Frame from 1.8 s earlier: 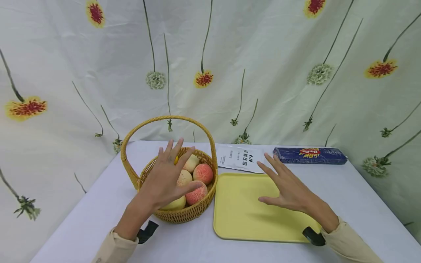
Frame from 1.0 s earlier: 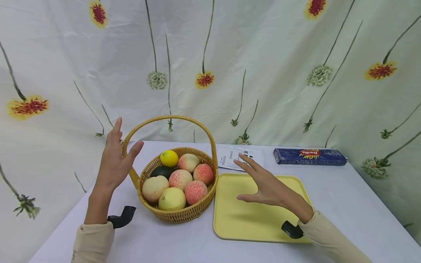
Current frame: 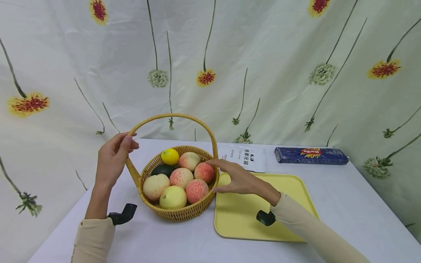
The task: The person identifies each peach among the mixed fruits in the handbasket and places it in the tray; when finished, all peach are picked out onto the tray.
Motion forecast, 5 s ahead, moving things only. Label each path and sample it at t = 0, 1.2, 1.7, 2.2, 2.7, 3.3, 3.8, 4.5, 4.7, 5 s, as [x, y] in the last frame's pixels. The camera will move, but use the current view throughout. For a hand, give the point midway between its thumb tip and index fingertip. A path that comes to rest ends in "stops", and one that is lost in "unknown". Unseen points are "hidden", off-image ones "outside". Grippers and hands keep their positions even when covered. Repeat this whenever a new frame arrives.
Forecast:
pink peach: [197, 191] [196, 192] [195, 192] [195, 192] [196, 188] [199, 180] [206, 179] [223, 174] [226, 174] [229, 174]
right hand: [201, 176] [184, 188] [184, 191] [185, 190] [187, 183] [190, 174] [197, 174] [215, 169] [218, 168] [222, 168]

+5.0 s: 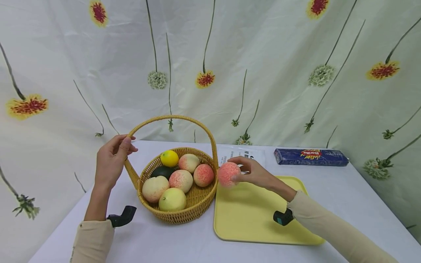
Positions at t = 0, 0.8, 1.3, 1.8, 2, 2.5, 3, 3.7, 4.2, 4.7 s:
left hand: [125, 139] [125, 139] [125, 139] [125, 139] [125, 139] [124, 139] [123, 140] [120, 148] stops
right hand: [221, 170] [222, 173] [222, 174] [222, 175] [223, 176] [223, 176] [221, 166] [205, 168] [187, 175] [176, 174]

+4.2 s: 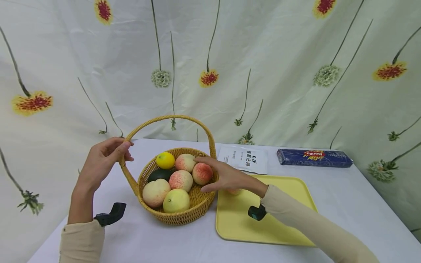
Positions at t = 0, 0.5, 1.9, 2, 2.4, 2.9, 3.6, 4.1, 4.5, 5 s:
right hand: [189, 174] [179, 172] [167, 177] [167, 177] [167, 175] [168, 178] [169, 179] [171, 180] [171, 180] [174, 172]

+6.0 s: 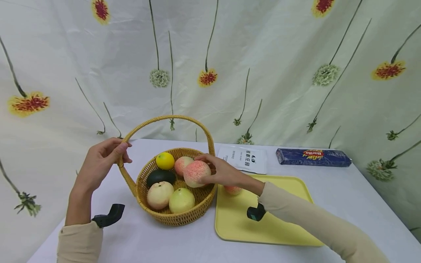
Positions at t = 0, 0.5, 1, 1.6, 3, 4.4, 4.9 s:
pink and cream peach: [197, 174] [206, 174] [216, 175] [232, 178] [256, 176] [261, 180] [260, 182]
right hand: [188, 169] [199, 170] [208, 171] [224, 173] [248, 172] [254, 176] [252, 179]

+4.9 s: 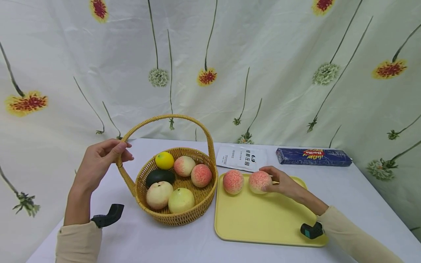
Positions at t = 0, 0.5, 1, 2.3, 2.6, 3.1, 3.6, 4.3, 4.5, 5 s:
right hand: [252, 179] [251, 179] [251, 179] [241, 164] [232, 163] [223, 163] [212, 166] [199, 171] [197, 171] [190, 169]

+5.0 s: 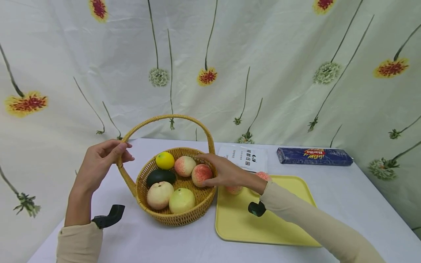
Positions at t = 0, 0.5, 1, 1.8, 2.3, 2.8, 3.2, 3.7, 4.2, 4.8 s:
right hand: [190, 169] [186, 174] [186, 172] [186, 175] [188, 175] [187, 179] [186, 182] [185, 180] [187, 175] [190, 174]

